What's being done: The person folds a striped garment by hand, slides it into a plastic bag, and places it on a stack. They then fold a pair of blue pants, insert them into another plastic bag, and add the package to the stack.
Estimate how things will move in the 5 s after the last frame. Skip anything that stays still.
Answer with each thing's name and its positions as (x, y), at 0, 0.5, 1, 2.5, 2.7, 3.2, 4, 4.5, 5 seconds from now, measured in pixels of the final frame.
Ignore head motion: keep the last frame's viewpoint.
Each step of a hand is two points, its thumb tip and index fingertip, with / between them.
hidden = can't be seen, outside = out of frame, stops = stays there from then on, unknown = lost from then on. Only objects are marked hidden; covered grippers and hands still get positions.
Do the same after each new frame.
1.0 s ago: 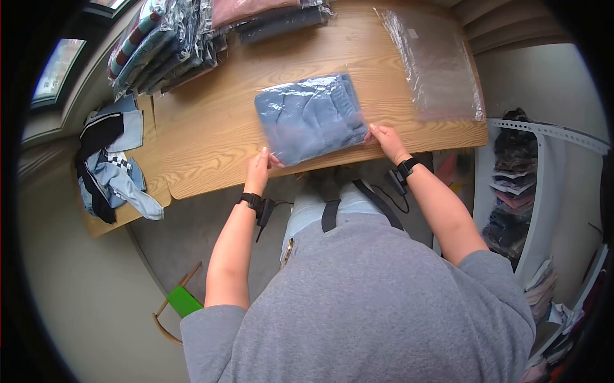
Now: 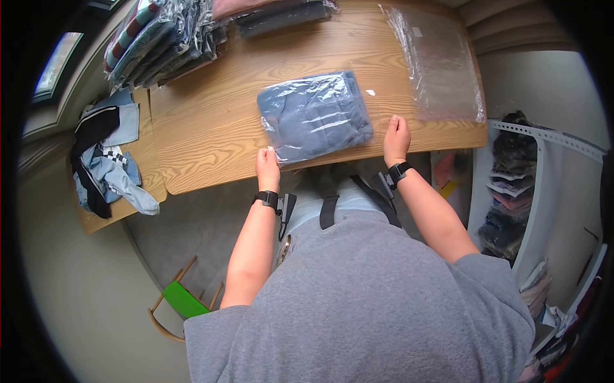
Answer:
blue pants in clear plastic bag: (315, 117) (313, 111) (311, 111) (309, 107) (310, 105) (309, 107) (312, 107) (314, 100) (310, 101)
left hand: (270, 146)/(276, 155) (293, 136)/(290, 122) (314, 130)/(311, 102) (305, 120)/(305, 93) (305, 119)/(305, 93) (305, 118)/(306, 93) (295, 153)/(295, 129) (282, 136)/(278, 117) (254, 112)/(251, 103)

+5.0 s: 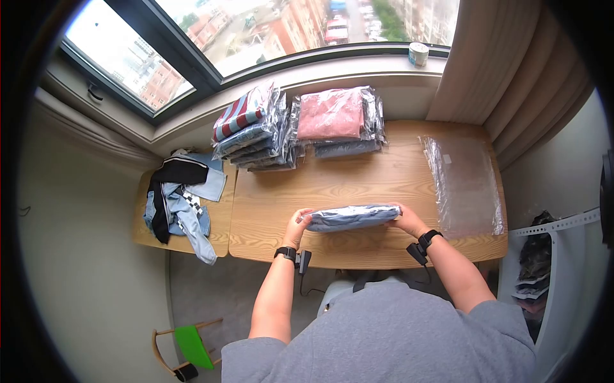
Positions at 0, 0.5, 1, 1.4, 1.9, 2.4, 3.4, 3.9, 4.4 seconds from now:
blue pants in clear plastic bag: (353, 217) (350, 204) (343, 216) (351, 226) stops
left hand: (314, 217)/(313, 210) (318, 216)/(315, 208) (313, 217)/(308, 224) (305, 197)/(302, 202) (326, 150)/(329, 153) (321, 154)/(325, 155) (319, 156)/(321, 159) (307, 193)/(298, 189) (323, 224)/(318, 220)
right hand: (385, 224)/(385, 205) (377, 213)/(381, 206) (372, 214)/(378, 229) (396, 198)/(402, 209) (389, 128)/(397, 133) (372, 140)/(373, 143) (343, 127)/(338, 110) (351, 141)/(347, 124) (374, 221)/(376, 220)

